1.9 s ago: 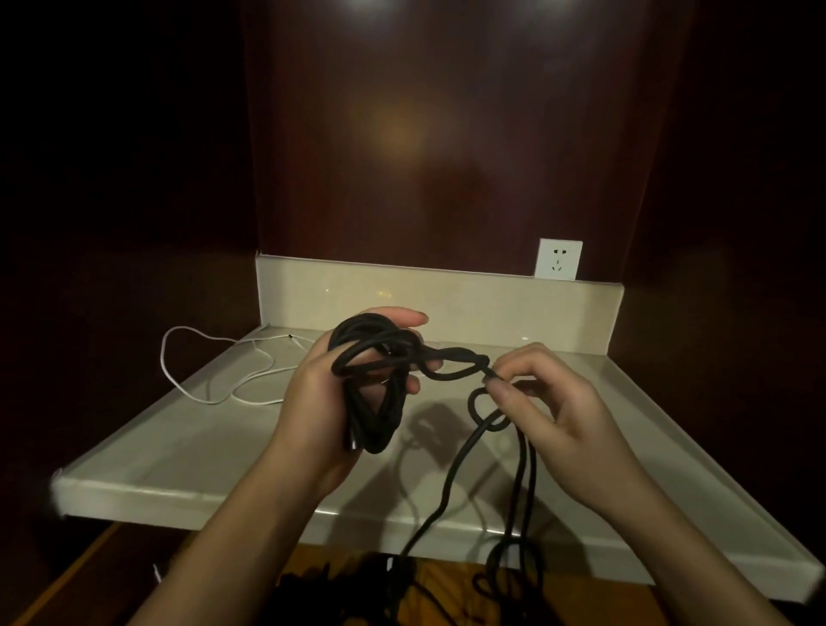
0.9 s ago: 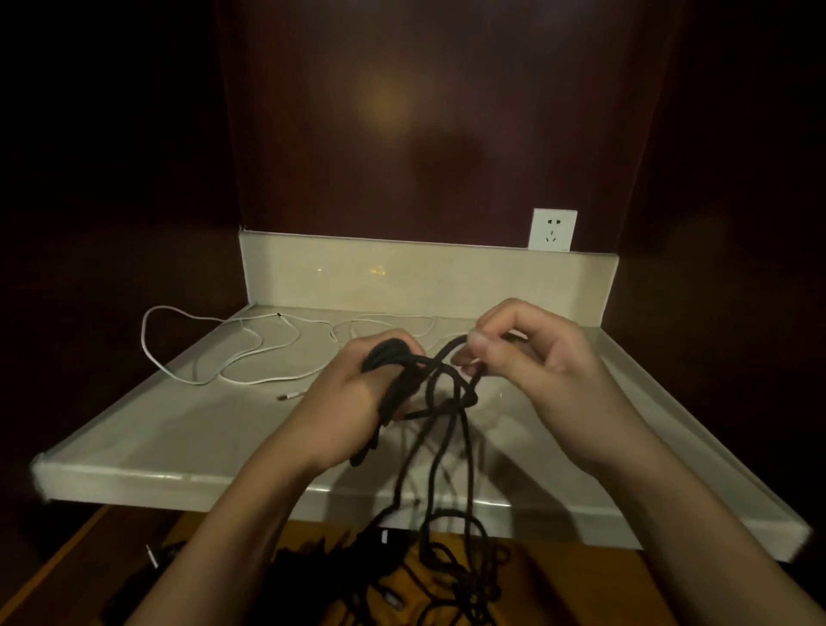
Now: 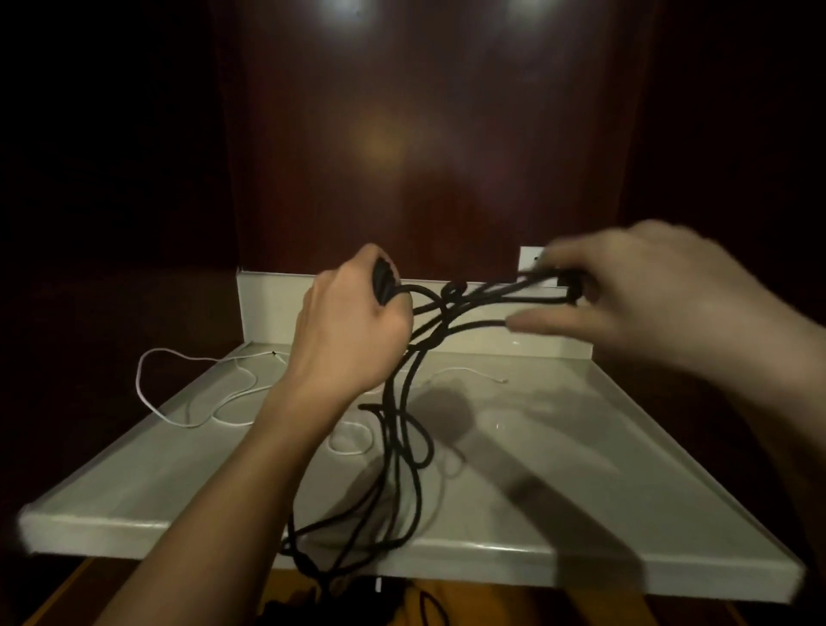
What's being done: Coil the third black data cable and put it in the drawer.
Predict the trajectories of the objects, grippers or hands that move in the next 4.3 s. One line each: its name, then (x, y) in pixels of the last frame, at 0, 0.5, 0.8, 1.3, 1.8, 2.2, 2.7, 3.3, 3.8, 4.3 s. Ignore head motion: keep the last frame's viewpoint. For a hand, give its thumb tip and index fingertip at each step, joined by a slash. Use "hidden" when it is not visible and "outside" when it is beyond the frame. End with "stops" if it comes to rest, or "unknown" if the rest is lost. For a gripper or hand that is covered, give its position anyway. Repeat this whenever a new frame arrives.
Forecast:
black braided data cable: (387, 284) (369, 266) (402, 288) (414, 303) (393, 299) (410, 347) (409, 335) (390, 305) (413, 323) (368, 282)
left hand: (395, 290)/(400, 286) (387, 272)/(389, 280) (423, 294)/(431, 302) (422, 277)/(436, 263) (393, 272)/(393, 246) (410, 321)/(414, 303) (414, 297)/(424, 287) (390, 272)/(388, 256) (410, 295)/(409, 278) (358, 252)/(352, 244)
right hand: (494, 318)/(534, 288) (643, 269)/(651, 265) (547, 340)/(549, 312) (468, 357)/(469, 328) (524, 293)/(552, 239) (463, 343)/(469, 321) (421, 356)/(428, 338) (443, 349)/(454, 359) (475, 353)/(476, 353) (408, 332)/(425, 322)

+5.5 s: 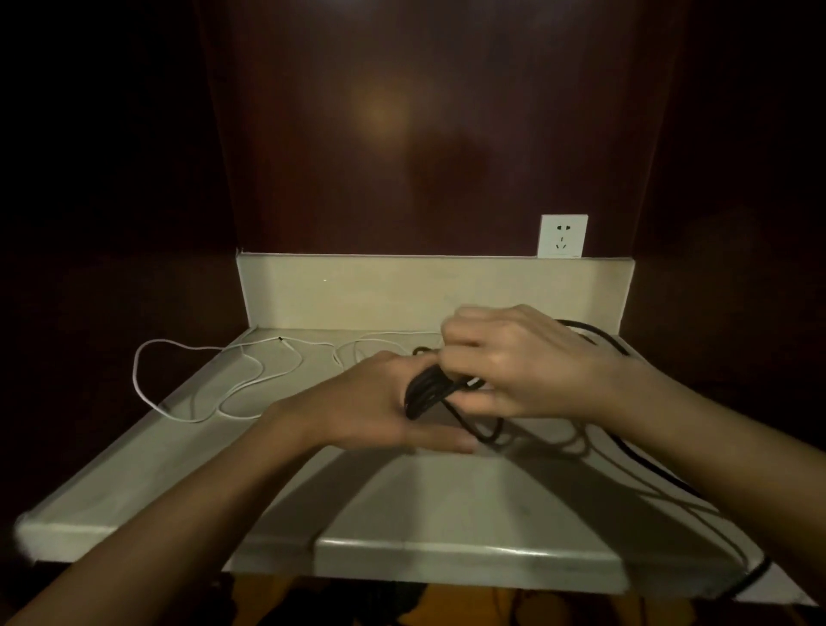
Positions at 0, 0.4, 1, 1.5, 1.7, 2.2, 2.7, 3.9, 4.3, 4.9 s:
black braided data cable: (432, 387) (395, 376) (378, 357) (408, 359) (440, 388) (411, 382) (393, 407) (440, 358) (425, 349) (401, 380)
left hand: (474, 427)/(461, 397) (400, 412)/(442, 394) (376, 378)/(421, 326) (411, 387)/(448, 363) (440, 394)/(452, 368) (438, 419)/(466, 386) (427, 442)/(460, 356) (368, 404)/(395, 370) (432, 336)/(410, 260) (399, 391)/(440, 346)
right hand: (444, 386)/(458, 375) (449, 376)/(458, 359) (511, 344)/(485, 330) (487, 325)/(486, 317) (454, 336)/(448, 326) (425, 409)/(417, 361) (402, 421)/(392, 363) (461, 337)/(449, 351) (429, 317)/(426, 324) (390, 345)/(390, 292)

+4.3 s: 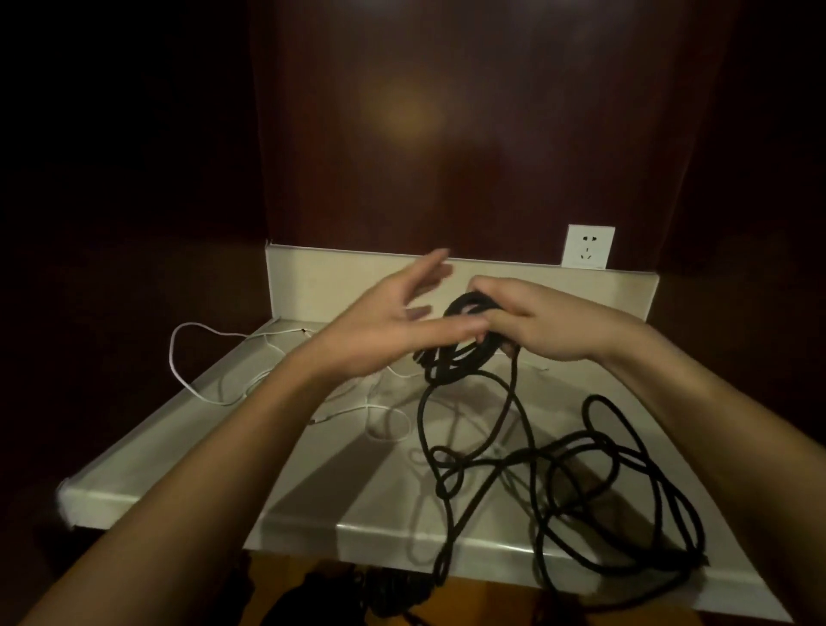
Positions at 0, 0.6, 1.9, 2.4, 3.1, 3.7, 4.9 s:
black braided data cable: (462, 346) (440, 373) (379, 359) (439, 363) (467, 429) (457, 421) (464, 355)
left hand: (476, 332)/(451, 259) (441, 383)/(481, 343) (364, 303)/(377, 306) (484, 338)/(448, 318) (531, 445)/(491, 439) (464, 458)/(514, 448) (468, 337)/(512, 330)
right hand: (467, 315)/(463, 321) (432, 338)/(433, 288) (416, 456)/(412, 474) (439, 474)/(423, 468) (516, 455)/(497, 436) (543, 440)/(532, 393) (505, 353)/(495, 378)

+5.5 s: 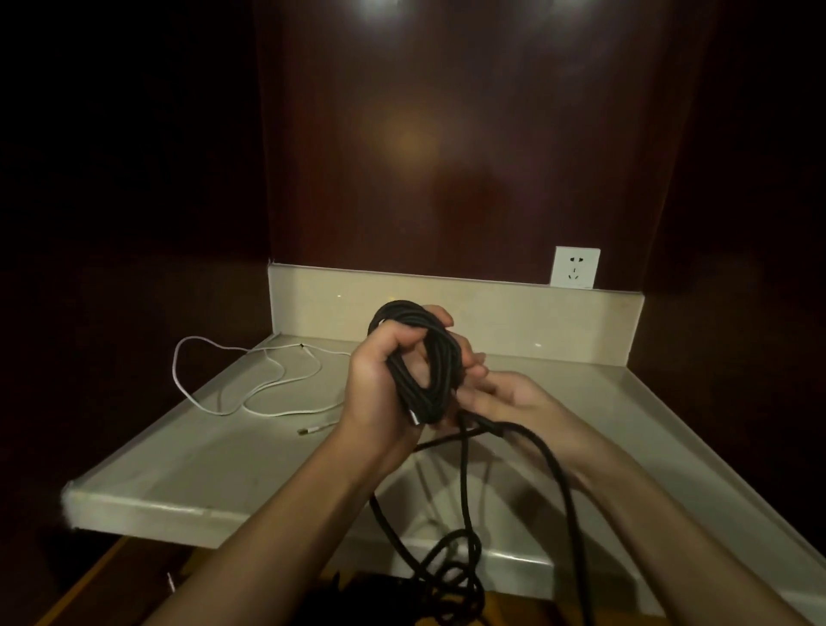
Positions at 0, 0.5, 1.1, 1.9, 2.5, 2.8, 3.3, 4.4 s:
black braided data cable: (432, 361) (457, 302) (460, 284) (425, 249) (410, 250) (453, 324) (497, 435) (474, 373)
left hand: (429, 330)/(455, 327) (462, 253)/(482, 266) (464, 235)/(474, 230) (438, 215)/(445, 200) (426, 224)/(442, 201) (490, 363)/(513, 337) (476, 430)/(490, 399) (470, 380)/(460, 276)
right hand: (454, 394)/(435, 402) (473, 332)/(483, 264) (552, 318)/(525, 276) (527, 283)/(510, 282) (497, 343)/(482, 342) (527, 309)/(507, 314) (529, 315)/(510, 315) (487, 375)/(461, 376)

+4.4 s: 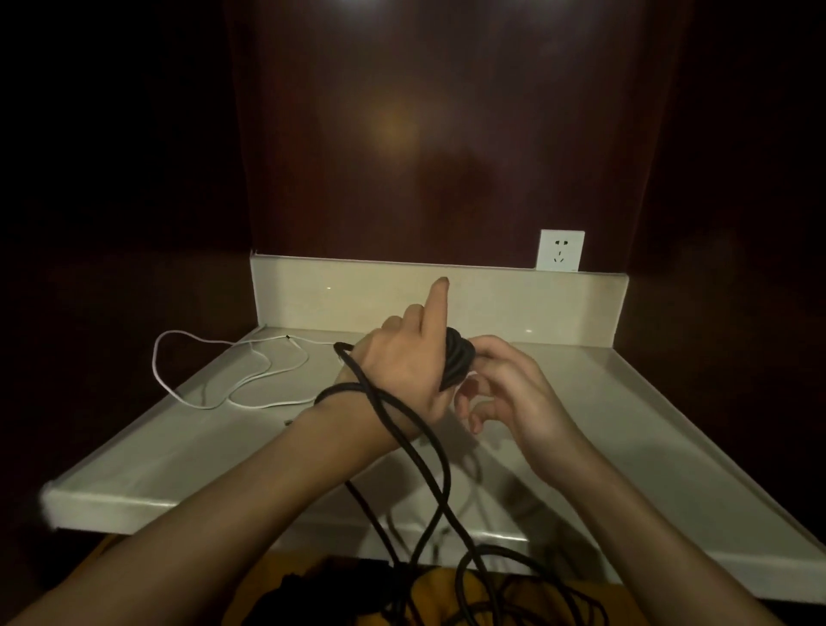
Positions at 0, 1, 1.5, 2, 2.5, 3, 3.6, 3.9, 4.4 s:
black braided data cable: (456, 358) (476, 421) (478, 360) (479, 338) (401, 301) (400, 319) (417, 436) (411, 390) (374, 367)
left hand: (453, 365)/(440, 261) (479, 388)/(463, 357) (441, 356)/(438, 315) (487, 391)/(505, 254) (438, 305)/(431, 270) (439, 313)/(419, 275) (446, 432)/(472, 403) (418, 366)/(450, 342) (357, 331)/(380, 316)
right hand: (468, 359)/(443, 361) (477, 395)/(460, 387) (503, 355)/(488, 337) (481, 311)/(483, 292) (483, 275)/(500, 277) (400, 456)/(415, 478) (467, 353)/(475, 362) (463, 362)/(451, 361) (397, 431)/(391, 367)

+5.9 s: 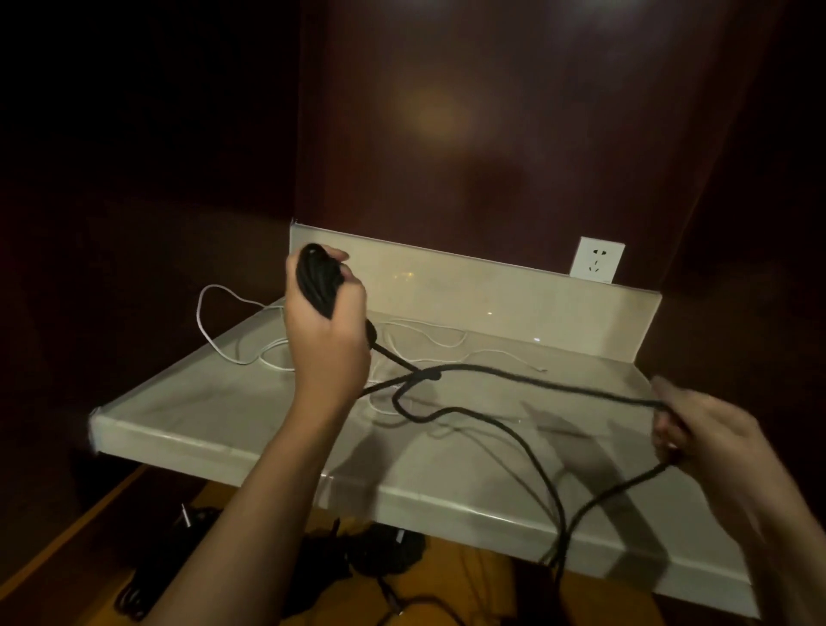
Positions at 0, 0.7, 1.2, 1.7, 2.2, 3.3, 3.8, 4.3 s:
black braided data cable: (323, 284) (364, 289) (364, 279) (429, 259) (420, 257) (496, 366) (477, 338) (447, 327)
left hand: (356, 281)/(351, 259) (393, 285)/(391, 268) (395, 285)/(397, 268) (458, 259)/(455, 245) (451, 259)/(447, 249) (516, 359)/(493, 348) unknown
right hand: (668, 369)/(655, 426) (554, 365)/(538, 401) (758, 391)/(720, 375) (491, 341)/(472, 319) (429, 371)/(438, 390) (590, 298)/(548, 316) (497, 345)/(436, 354) (514, 354)/(472, 389)

